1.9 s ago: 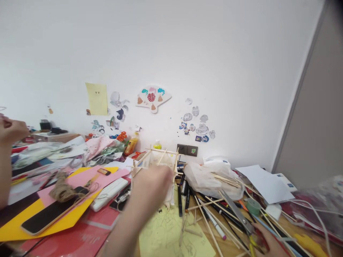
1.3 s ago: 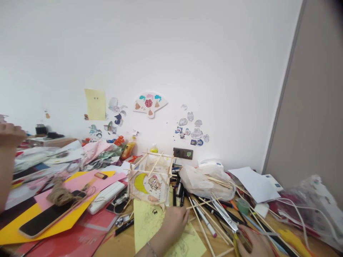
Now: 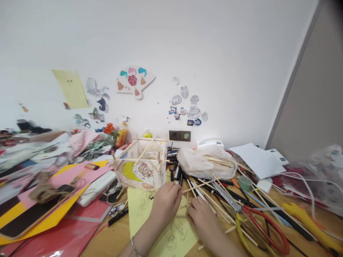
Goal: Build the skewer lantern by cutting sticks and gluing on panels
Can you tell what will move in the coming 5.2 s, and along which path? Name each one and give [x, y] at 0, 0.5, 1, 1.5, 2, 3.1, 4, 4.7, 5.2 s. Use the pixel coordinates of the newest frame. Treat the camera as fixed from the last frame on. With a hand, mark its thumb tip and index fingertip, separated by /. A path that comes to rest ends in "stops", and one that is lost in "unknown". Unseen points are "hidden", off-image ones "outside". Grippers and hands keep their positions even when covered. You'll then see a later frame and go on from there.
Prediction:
skewer lantern with paper panels: [142, 164] [141, 163] [134, 162] [136, 159] [150, 172] [152, 183] [150, 182] stops
yellow hot glue gun: [304, 220] [304, 220] [304, 220] [304, 220] [304, 220] [304, 220] [304, 220] [299, 212] [307, 210]
short cut wooden stick: hidden [188, 199] [193, 190] [171, 147] [174, 152] [182, 173] hidden hidden hidden
left hand: [178, 191]/[180, 194] [160, 177]/[155, 181] [145, 168]/[140, 179] [118, 167]/[115, 176] [130, 183]/[132, 185] [142, 229]/[146, 230] unknown
right hand: [193, 211]/[190, 215] [192, 209]/[189, 215] [197, 198]/[195, 203] [175, 147]/[174, 150] [178, 154]/[177, 157] [184, 178]/[180, 175] [193, 204]/[194, 213] [303, 221]/[305, 224] [309, 219]/[315, 221]

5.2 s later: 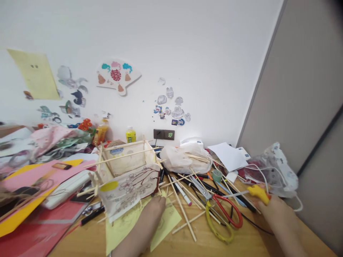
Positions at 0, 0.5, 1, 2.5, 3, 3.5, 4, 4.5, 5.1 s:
yellow hot glue gun: [258, 193] [263, 177] [208, 183] [196, 197] [198, 195] [199, 192] [199, 193] [205, 189] [203, 192]
short cut wooden stick: hidden [168, 194] [171, 193] [168, 204] [172, 206] [172, 206] [172, 206] [170, 198] [168, 190]
left hand: [163, 207]/[166, 212] [172, 199]/[169, 205] [172, 196]/[168, 209] [166, 207]/[162, 218] [232, 250]/outside [223, 241]/[217, 238] [215, 232]/[201, 200] [174, 212]/[171, 212] [167, 195]/[167, 205]
right hand: [259, 200]/[263, 201] [260, 187]/[264, 194] [206, 189]/[203, 190] [193, 201]/[191, 196] [196, 199]/[196, 197] [200, 201]/[199, 193] [198, 196]/[198, 197] [199, 191]/[199, 188] [197, 194]/[196, 196]

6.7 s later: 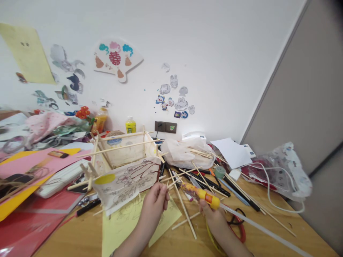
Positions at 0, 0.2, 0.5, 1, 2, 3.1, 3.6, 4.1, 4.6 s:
skewer lantern with paper panels: [125, 170] [125, 170] [125, 170] [125, 170] [128, 167] stops
yellow hot glue gun: [205, 196] [206, 195] [208, 194] [196, 192] [190, 209] stops
short cut wooden stick: [171, 185] [172, 185] [171, 184] [168, 183] [153, 164] [160, 156] stops
left hand: [168, 184]/[167, 196] [167, 184]/[166, 197] [167, 184]/[166, 196] [164, 183]/[163, 195] [139, 166]/[142, 171] [146, 165]/[150, 165] [148, 163]/[152, 164] [140, 160]/[146, 164] [142, 160]/[149, 162]
right hand: [199, 196]/[196, 197] [200, 195]/[196, 197] [202, 193]/[199, 199] [195, 195]/[195, 196] [178, 166]/[172, 158] [168, 154]/[161, 149] [167, 156]/[160, 148] [165, 157]/[159, 148] [159, 160]/[160, 152]

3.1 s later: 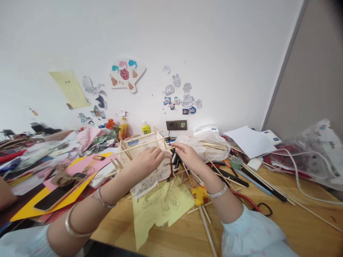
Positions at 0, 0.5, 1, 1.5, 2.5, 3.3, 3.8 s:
left hand: [158, 159]/[161, 159] [158, 157]/[162, 158] [152, 155]/[158, 158] [153, 155]/[159, 156] [165, 151]/[155, 157] [163, 152]/[156, 157] [161, 154]/[156, 159]
right hand: [176, 148]/[169, 144] [175, 150]/[169, 144] [174, 151]/[168, 144] [169, 154]/[169, 148] [168, 154]/[169, 149] [171, 155]/[169, 149] [171, 154]/[169, 150]

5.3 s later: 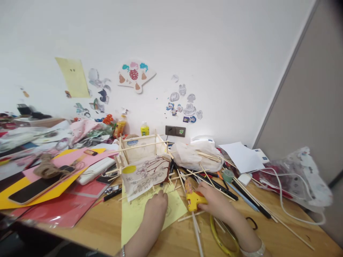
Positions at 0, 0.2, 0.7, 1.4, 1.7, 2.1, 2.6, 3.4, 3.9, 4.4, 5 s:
yellow hot glue gun: [193, 199] [199, 184] [219, 173] [216, 174] [213, 177] [211, 179] [211, 180] [212, 180] [211, 180] [207, 183] [203, 187]
cut wooden skewer piece: hidden hidden hidden [160, 206] [130, 198] [126, 195] [120, 188] [122, 175] [125, 177] [187, 201] [188, 200]
left hand: [157, 204]/[163, 202] [154, 207]/[160, 204] [159, 199]/[163, 200] [157, 209]/[155, 214] [128, 201]/[126, 201] [125, 195]/[125, 197] [116, 191]/[115, 190] [119, 180]/[119, 180] [122, 185]/[123, 184] [186, 209]/[182, 211] [184, 207]/[181, 222]
right hand: [202, 204]/[195, 197] [205, 191]/[200, 184] [213, 173]/[211, 180] [210, 175]/[207, 178] [207, 177]/[204, 181] [206, 179]/[203, 181] stops

